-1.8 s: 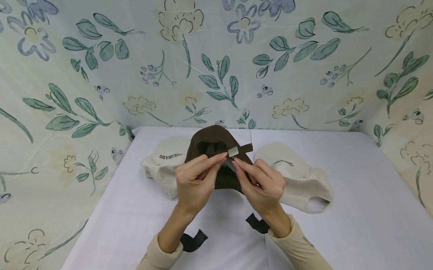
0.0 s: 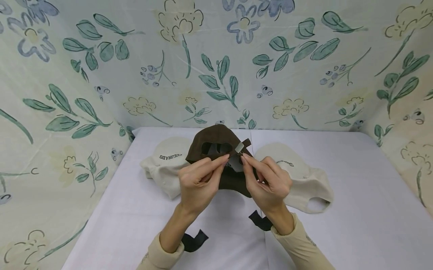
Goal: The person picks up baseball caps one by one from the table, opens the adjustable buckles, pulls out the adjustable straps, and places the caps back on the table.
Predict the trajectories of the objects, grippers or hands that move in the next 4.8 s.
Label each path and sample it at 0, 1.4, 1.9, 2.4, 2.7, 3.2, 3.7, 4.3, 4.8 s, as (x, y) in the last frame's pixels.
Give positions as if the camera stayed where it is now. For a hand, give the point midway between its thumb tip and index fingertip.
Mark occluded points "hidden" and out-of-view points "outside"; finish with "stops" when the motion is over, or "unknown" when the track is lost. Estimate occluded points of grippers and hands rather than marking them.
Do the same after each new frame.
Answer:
brown baseball cap: (219, 155) (219, 153) (217, 153) (219, 156) (221, 157) (228, 159) (232, 159) (235, 160) (223, 162)
left hand: (229, 160) (230, 159) (229, 159) (231, 161) (234, 164) (231, 163) (228, 163) (217, 152) (202, 143)
right hand: (249, 158) (248, 154) (246, 154) (249, 160) (252, 161) (261, 155) (262, 151) (254, 157) (247, 170)

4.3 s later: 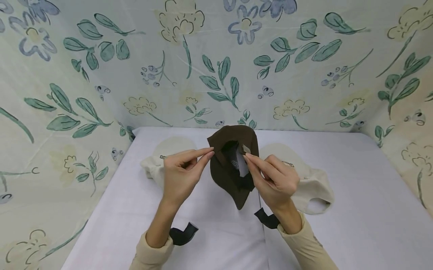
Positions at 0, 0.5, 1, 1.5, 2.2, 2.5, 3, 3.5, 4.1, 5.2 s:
brown baseball cap: (233, 161) (222, 163) (217, 166) (215, 170) (217, 174) (217, 176) (217, 191) (217, 191) (221, 189) (226, 182)
left hand: (215, 154) (201, 144) (194, 145) (198, 149) (205, 152) (208, 155) (214, 161) (214, 161) (214, 162) (217, 158)
right hand: (252, 159) (245, 172) (255, 181) (256, 186) (254, 193) (251, 199) (243, 172) (233, 173) (237, 169) (239, 161)

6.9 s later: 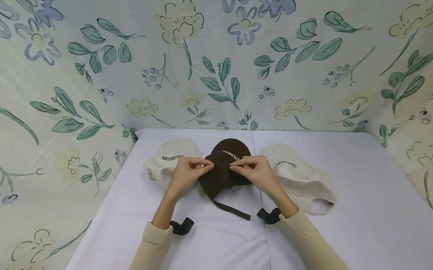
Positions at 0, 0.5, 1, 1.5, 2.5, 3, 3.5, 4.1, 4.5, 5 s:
brown baseball cap: (226, 168) (227, 169) (232, 169) (234, 172) stops
off-white baseball cap: (298, 178) (298, 178) (298, 178) (298, 178) (302, 179) (301, 179) (300, 181) (301, 193) (304, 198) (300, 191)
left hand: (217, 167) (217, 169) (228, 168) (267, 173) (298, 179) (300, 182) (300, 179) (291, 173) (287, 168) (281, 158)
right hand: (234, 168) (236, 171) (261, 171) (292, 171) (329, 181) (329, 183) (328, 183) (323, 180) (324, 176) (322, 165)

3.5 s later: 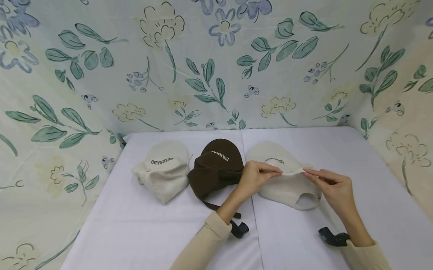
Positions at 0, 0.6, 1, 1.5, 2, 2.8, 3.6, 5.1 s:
off-white baseball cap: (284, 175) (285, 187) (286, 191) (280, 184) (269, 174) (249, 168) (241, 163) (225, 154)
left hand: (285, 174) (276, 168) (272, 164) (265, 155) (254, 147) (236, 149) (221, 155) (202, 140)
right hand: (313, 176) (307, 173) (307, 170) (303, 159) (296, 146) (273, 133) (262, 131) (249, 145)

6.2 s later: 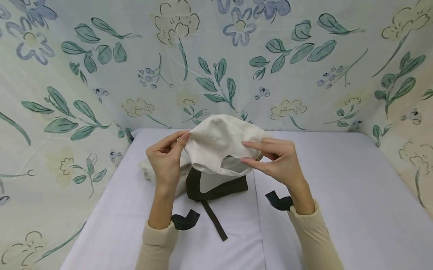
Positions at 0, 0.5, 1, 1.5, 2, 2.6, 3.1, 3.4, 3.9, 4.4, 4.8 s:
off-white baseball cap: (223, 149) (223, 148) (221, 149) (224, 164) (220, 161) (220, 168) (217, 172) (217, 173) (217, 180) stops
left hand: (190, 133) (190, 133) (188, 132) (212, 148) (247, 168) (234, 161) (213, 148) (211, 148) (210, 149) (217, 156) (220, 161)
right hand: (249, 155) (247, 151) (248, 150) (253, 145) (246, 146) (240, 148) (231, 154) (231, 155) (234, 155) (232, 159) (231, 163)

